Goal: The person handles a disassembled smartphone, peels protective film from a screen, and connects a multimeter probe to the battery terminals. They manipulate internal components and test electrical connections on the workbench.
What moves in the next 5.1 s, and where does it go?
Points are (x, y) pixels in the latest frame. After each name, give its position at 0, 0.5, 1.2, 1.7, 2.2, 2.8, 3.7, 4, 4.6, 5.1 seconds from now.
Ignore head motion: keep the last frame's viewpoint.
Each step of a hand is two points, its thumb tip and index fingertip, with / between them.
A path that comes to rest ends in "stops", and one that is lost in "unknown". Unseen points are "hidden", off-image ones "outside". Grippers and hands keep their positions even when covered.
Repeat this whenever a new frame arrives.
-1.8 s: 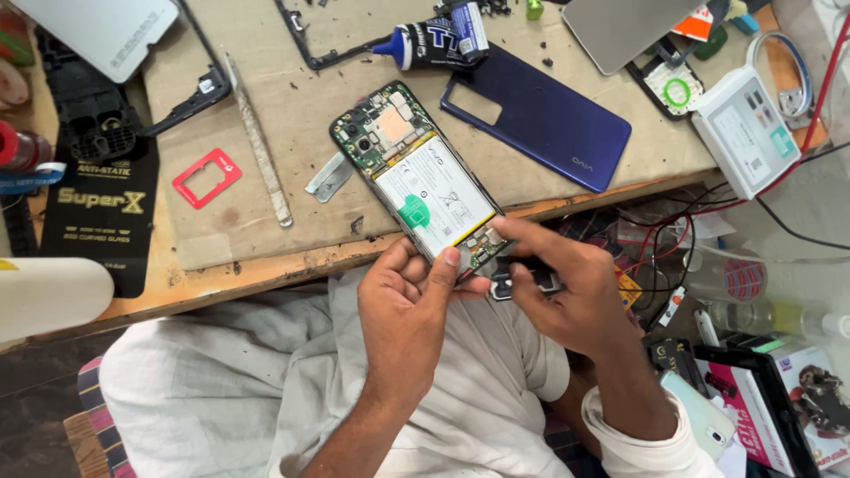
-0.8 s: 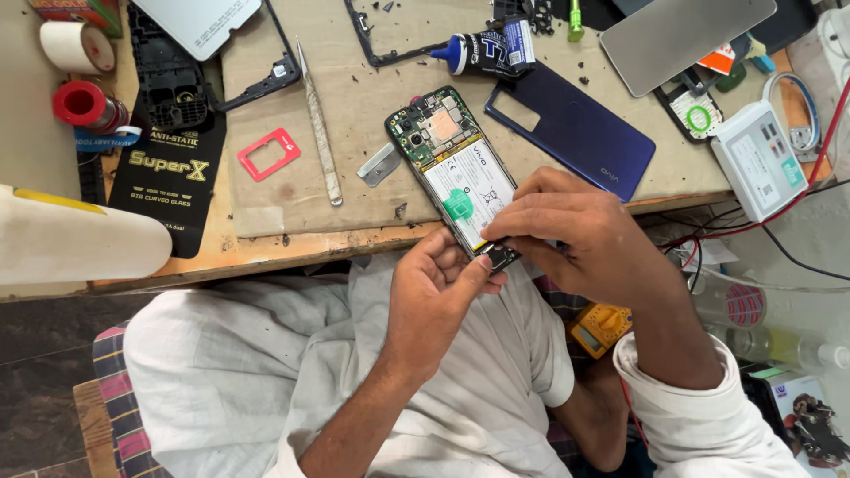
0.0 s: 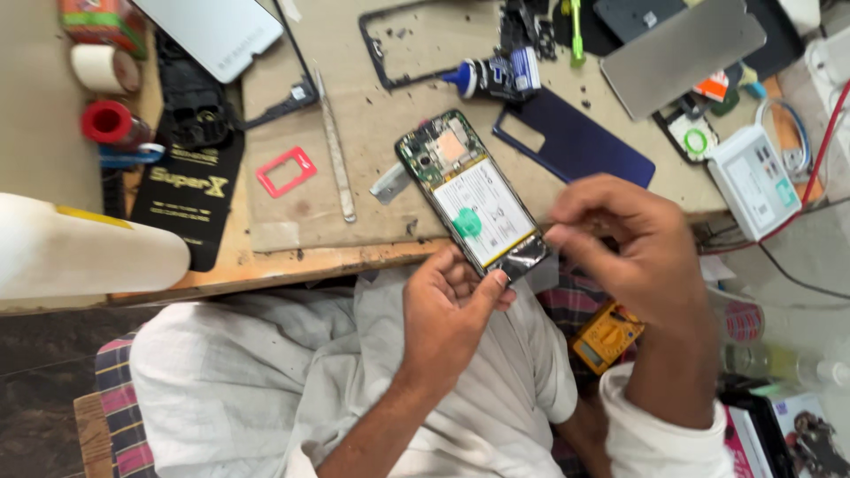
opened Vivo smartphone: (471, 199) (469, 175) (488, 193) (424, 273) (389, 325) (386, 340) (372, 342) (372, 330) (414, 294) (423, 287)
left hand: (500, 271)/(498, 248) (514, 260)/(521, 247) (489, 233)/(476, 150) (411, 296)/(433, 263) (385, 345)/(428, 311) (388, 355)/(431, 322) (357, 357)/(396, 321) (397, 354)/(400, 316) (445, 332)/(451, 293) (445, 311)/(448, 286)
right hand: (550, 236)/(555, 213) (455, 229)/(481, 149) (516, 264)/(516, 201) (505, 307)/(464, 270) (510, 329)/(479, 306) (509, 344)/(477, 327) (469, 354)/(451, 333) (462, 353)/(454, 335) (496, 325)/(488, 314) (496, 315)/(487, 295)

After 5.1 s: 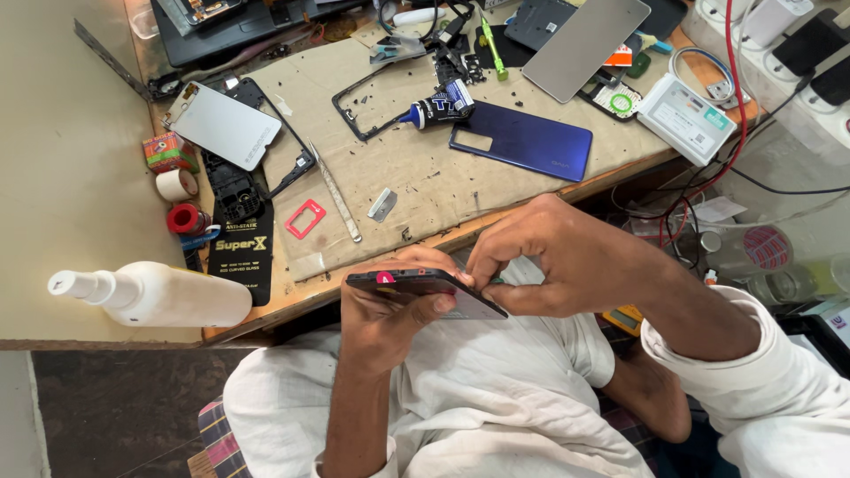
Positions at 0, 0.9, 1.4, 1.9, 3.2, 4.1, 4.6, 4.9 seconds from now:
opened Vivo smartphone: (428, 291) (437, 294) (436, 291) (465, 279) (331, 350) (352, 326) (356, 321) (351, 334)
left hand: (451, 306)/(448, 285) (459, 301)/(451, 277) (460, 299)/(450, 276) (459, 260)/(451, 244) (307, 314)/(326, 268) (342, 313)/(367, 264) (342, 298)/(376, 262) (337, 308)/(365, 270)
right hand: (495, 299)/(481, 284) (499, 295)/(490, 285) (500, 293)/(490, 284) (595, 232)/(595, 226) (505, 219)/(519, 220) (650, 253)/(659, 249) (653, 248)/(675, 261) (694, 265)/(687, 270)

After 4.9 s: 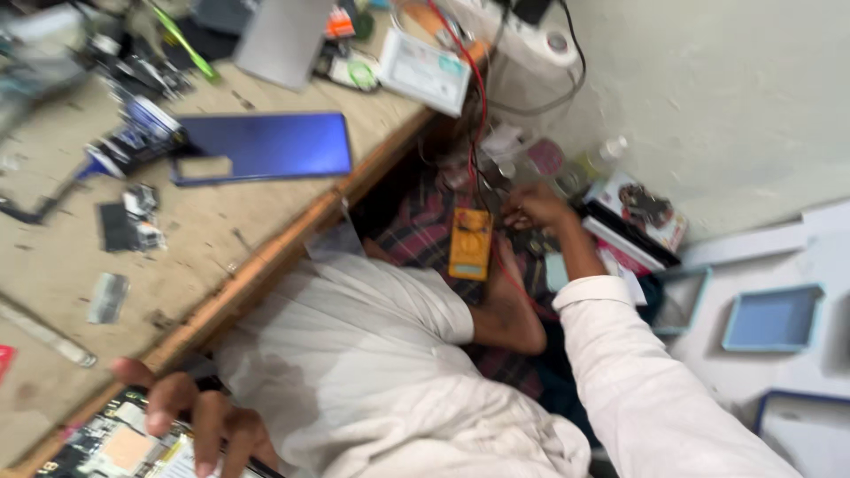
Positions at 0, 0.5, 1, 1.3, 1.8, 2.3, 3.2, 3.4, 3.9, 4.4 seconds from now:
opened Vivo smartphone: (153, 454) (150, 436) outside outside (165, 364) (153, 380) (143, 424) (132, 431) (161, 348) (120, 347)
black phone speaker module: (130, 222) (130, 222) (130, 222) (130, 222) (130, 222) (130, 222) (130, 222) (130, 222) (130, 222) (139, 204)
red charging cable with white plug: (529, 299) (615, 264) (412, 235) (391, 216) (447, 310) (417, 329) (410, 338) (368, 387) (389, 328) (341, 328)
left hand: (121, 434)/(136, 370) (142, 419)/(152, 353) (73, 432)/(125, 362) (69, 432)/(111, 353) (28, 333)/(59, 237) (5, 421)/(22, 264) outside/(4, 331) outside (51, 403)/(88, 287) (26, 422)/(86, 290)
right hand: (496, 193)/(493, 199) (596, 282)/(596, 271) (412, 251)/(407, 233) (375, 212)/(376, 201) (396, 380)/(392, 373) (333, 405)/(335, 392) (334, 417)/(344, 410) (323, 431)/(316, 385) (261, 385)/(237, 313) (175, 196)/(125, 179)

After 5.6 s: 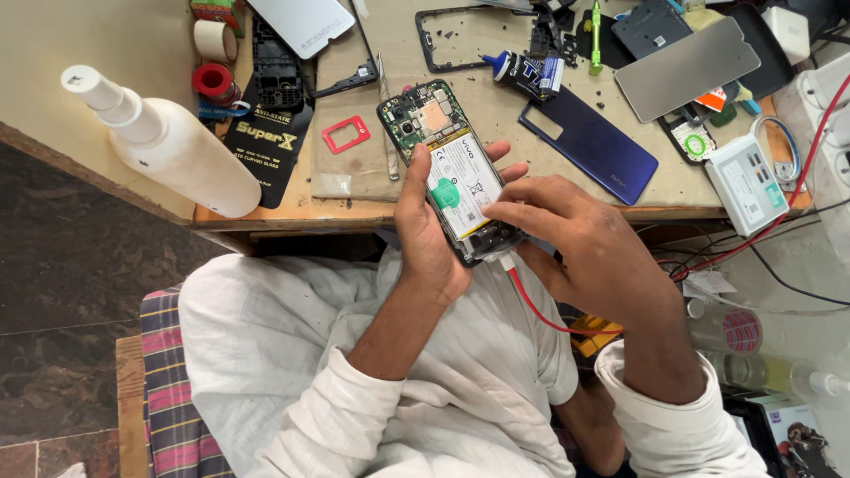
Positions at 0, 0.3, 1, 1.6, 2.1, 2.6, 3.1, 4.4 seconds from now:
black phone speaker module: (489, 239) (577, 241) (513, 227) (513, 227) (505, 223) (506, 236) (511, 233) (515, 214)
red charging cable with white plug: (539, 315) (542, 312) (559, 292) (555, 295) (554, 298) (554, 297) (555, 297) (565, 298)
left hand: (411, 149)/(476, 133) (412, 155)/(469, 134) (424, 174)/(478, 138) (430, 161)/(484, 130) (429, 152)/(487, 128) (438, 157)/(487, 131) stops
right hand: (517, 250)/(491, 213) (535, 237)/(535, 213) (530, 233)/(530, 186) (524, 233)/(530, 187) (506, 252)/(502, 190) (528, 231)/(531, 210) (539, 218)/(516, 209) (512, 231)/(519, 175)

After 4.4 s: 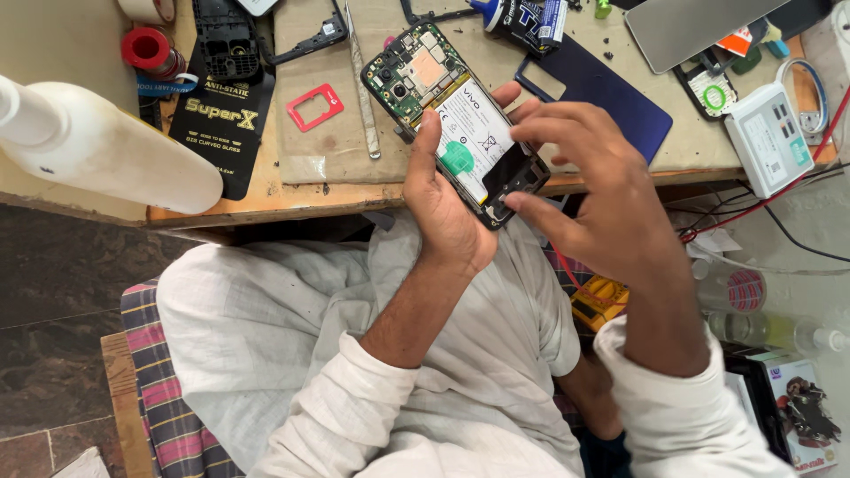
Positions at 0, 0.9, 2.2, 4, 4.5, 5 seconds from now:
opened Vivo smartphone: (454, 127) (446, 104) (489, 91) (478, 106) stops
black phone speaker module: (513, 182) (519, 128) (553, 102) (540, 131) stops
red charging cable with white plug: (568, 272) (574, 213) (616, 219) (610, 192) stops
grey phone screen panel: (697, 24) (697, 24) (697, 24) (713, 84) (747, 43) (747, 43)
left hand: (423, 117)/(481, 81) (527, 216)/(531, 156) (548, 164)/(560, 122) unknown
right hand: (509, 202)/(516, 138) (530, 143)/(526, 110) (635, 274)/(647, 266) (688, 102)/(665, 60) outside outside

